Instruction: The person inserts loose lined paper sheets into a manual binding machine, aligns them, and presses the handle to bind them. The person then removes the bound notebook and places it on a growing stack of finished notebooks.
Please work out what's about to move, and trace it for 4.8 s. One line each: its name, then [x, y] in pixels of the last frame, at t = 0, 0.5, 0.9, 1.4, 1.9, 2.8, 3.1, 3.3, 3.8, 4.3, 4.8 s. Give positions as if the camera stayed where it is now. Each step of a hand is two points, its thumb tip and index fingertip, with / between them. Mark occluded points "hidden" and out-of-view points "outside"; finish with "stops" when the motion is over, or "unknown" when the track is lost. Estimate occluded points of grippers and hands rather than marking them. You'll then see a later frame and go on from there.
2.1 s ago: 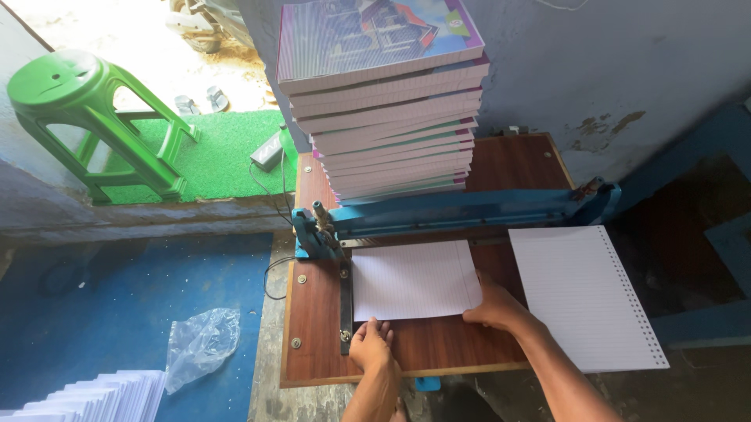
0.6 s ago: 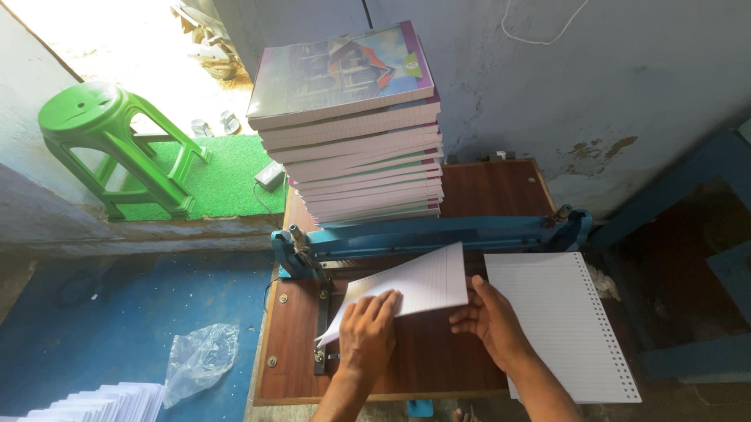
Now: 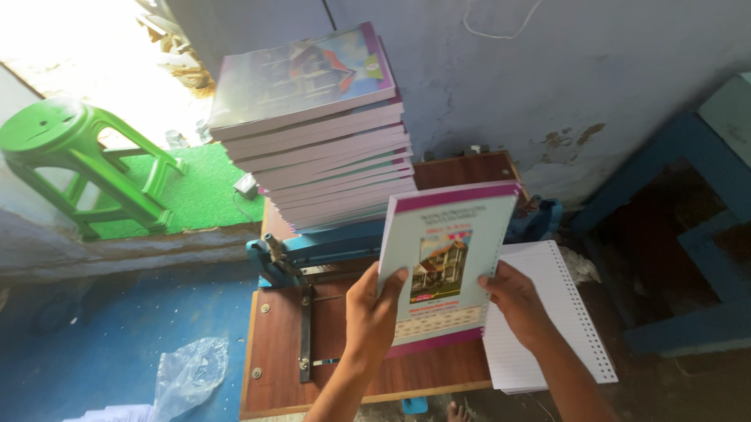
lined paper bundle with light blue back cover: [444, 270] [514, 310] [539, 313] [541, 315] [544, 315] [537, 316] [540, 315] [544, 315] [544, 314] [534, 311] [534, 311]
left hand: [402, 273]/[409, 267] [474, 300]/[465, 299] [493, 308]/[491, 298] [498, 309]/[494, 292] [510, 311]/[502, 300] [512, 310]/[496, 304] [518, 307]/[513, 296] [525, 308]/[510, 297] [517, 307]/[514, 299] [422, 229]/[415, 240] [318, 116]/[320, 107]
right hand: [481, 278]/[471, 262] [556, 308]/[555, 300] [577, 315]/[588, 296] [580, 315]/[591, 297] [592, 296]/[587, 299] [575, 299]/[576, 304] [586, 280]/[574, 301] [589, 278]/[579, 289] [574, 281]/[582, 296] [529, 208]/[540, 196] [387, 108]/[392, 90]

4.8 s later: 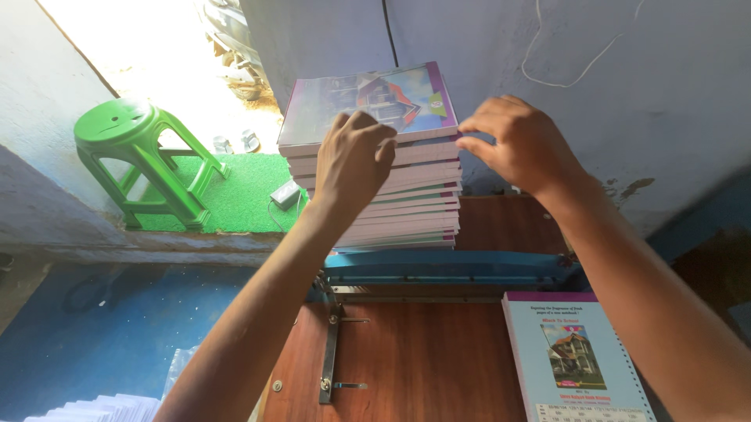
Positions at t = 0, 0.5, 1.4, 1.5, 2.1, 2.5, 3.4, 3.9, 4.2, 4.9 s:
lined paper bundle with glossy house cover: [366, 101] [362, 99] [364, 104] [364, 104] [363, 97] [363, 94] [379, 74] [411, 110] [419, 215] [419, 342]
left hand: [390, 145]/[394, 136] [393, 134]/[395, 129] [397, 140]/[386, 136] [399, 141]/[387, 135] [391, 126]/[392, 113] [387, 109]/[392, 100] [298, 79]/[270, 51] [288, 97]/[277, 82] [322, 219]/[310, 210] [363, 350]/[355, 342]
right hand: [460, 145]/[467, 129] [430, 129]/[429, 123] [432, 135]/[430, 126] [432, 134]/[431, 126] [424, 110]/[427, 103] [434, 98]/[432, 83] [473, 55]/[471, 49] [527, 81]/[529, 79] [525, 206]/[525, 199] [479, 339]/[474, 331]

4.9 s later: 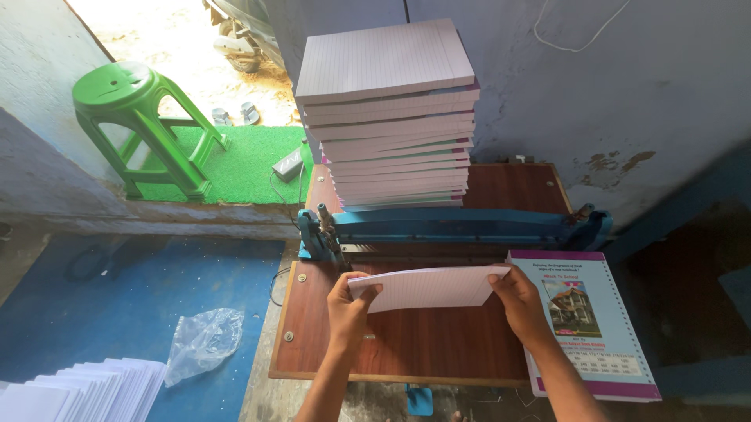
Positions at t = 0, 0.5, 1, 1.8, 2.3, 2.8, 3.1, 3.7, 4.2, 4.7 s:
lined paper bundle with glossy house cover: [429, 287] [426, 287] [424, 283] [425, 285] [427, 289] [420, 299] [418, 298] [415, 288] [411, 288] [407, 288]
left hand: [380, 285]/[372, 278] [371, 284]/[368, 273] [368, 281]/[367, 273] [368, 282]/[369, 280] [347, 323]/[372, 303] [363, 331]/[372, 316] [359, 334]/[369, 314] [367, 326]/[339, 303] [377, 332]/[375, 327] [392, 323]/[395, 321]
right hand: [491, 275]/[484, 270] [493, 276]/[484, 265] [490, 274]/[483, 268] [517, 270]/[496, 271] [500, 304]/[496, 291] [488, 323]/[491, 314] [482, 321]/[487, 312] [477, 307]/[480, 301] [471, 308]/[470, 301] [468, 307]/[468, 300]

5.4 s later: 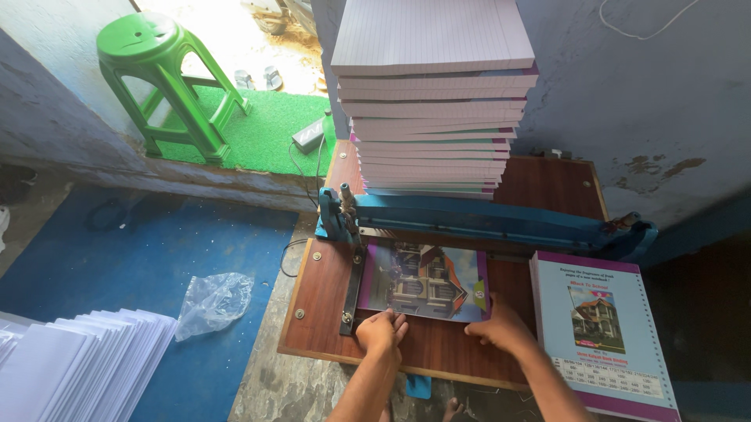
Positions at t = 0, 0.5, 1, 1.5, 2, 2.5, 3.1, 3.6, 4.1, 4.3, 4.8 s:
lined paper bundle with glossy house cover: [424, 280] [423, 279] [422, 279] [422, 279] [421, 279] [420, 277] [419, 277] [421, 277] [432, 287] [437, 294] [454, 292]
left hand: [388, 310]/[392, 310] [385, 309]/[389, 309] [380, 306]/[383, 308] [379, 306]/[384, 310] [376, 304]/[380, 308] [374, 304]/[379, 307] [374, 304]/[379, 308] [374, 305]/[379, 310] [381, 322]/[388, 330] [421, 348]/[419, 349] [438, 332]/[447, 308]
right hand: [469, 330]/[483, 299] [470, 323]/[481, 299] [471, 325]/[479, 302] [470, 323]/[475, 303] [467, 322]/[477, 298] [466, 321]/[476, 301] [466, 320]/[474, 301] [464, 308]/[479, 297] [490, 320]/[485, 318] [493, 329]/[488, 326] [507, 320]/[503, 318]

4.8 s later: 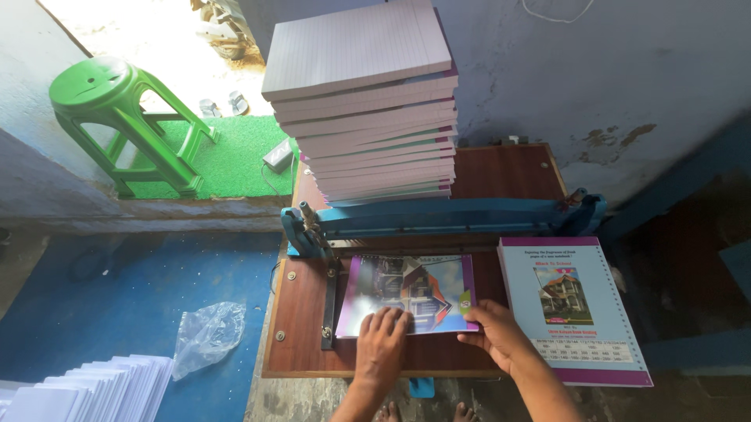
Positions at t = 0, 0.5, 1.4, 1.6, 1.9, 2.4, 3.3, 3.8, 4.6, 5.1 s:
lined paper bundle with glossy house cover: [407, 293] [404, 269] [498, 256] [533, 284] [568, 300] [572, 302] [570, 300] [566, 293] stops
left hand: [400, 333]/[405, 309] [390, 286]/[397, 270] [466, 249]/[472, 254] [495, 273]/[497, 275] [528, 293]/[524, 297] [543, 294]/[532, 287] [535, 285]/[520, 280] [417, 153]/[401, 174] [364, 62]/[364, 58] [374, 68]/[361, 68]
right hand: [467, 312]/[464, 310] [489, 272]/[476, 270] [562, 266]/[555, 259] [591, 289]/[584, 284] [624, 310]/[621, 307] [626, 313]/[629, 298] [625, 303]/[648, 283] [558, 176]/[563, 162] [406, 61]/[405, 47] [408, 64]/[408, 53]

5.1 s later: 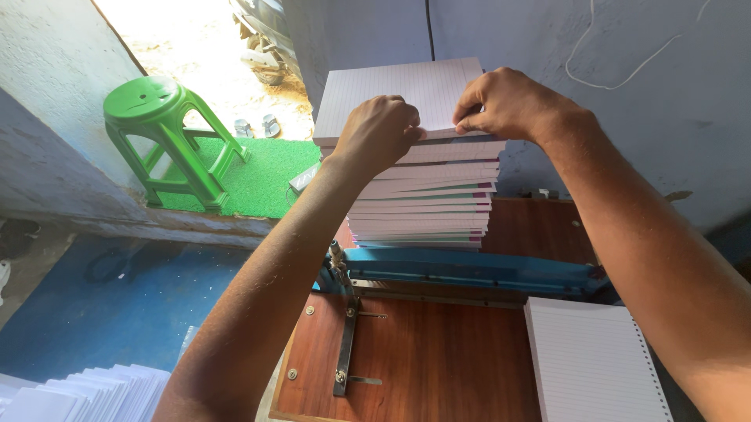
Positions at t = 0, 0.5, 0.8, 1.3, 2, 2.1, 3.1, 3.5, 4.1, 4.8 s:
bundle of plain lined sheets: [402, 94] [401, 94] [405, 95] [404, 94] [402, 92] [402, 90] [431, 75] [457, 205] [439, 329] [440, 340]
left hand: [425, 133]/[411, 131] [432, 135]/[412, 128] [442, 135]/[423, 125] [445, 135]/[424, 133] [436, 116]/[424, 122] [429, 116]/[420, 116] [349, 60]/[319, 47] [365, 182]/[350, 176] [383, 326]/[376, 321] [378, 344]/[375, 326]
right hand: [459, 133]/[458, 122] [459, 130]/[459, 121] [458, 123]/[457, 117] [461, 125]/[457, 121] [479, 107]/[472, 98] [477, 98]/[472, 91] [561, 41]/[560, 30] [580, 171]/[624, 99] [509, 330]/[512, 322] [505, 344]/[495, 333]

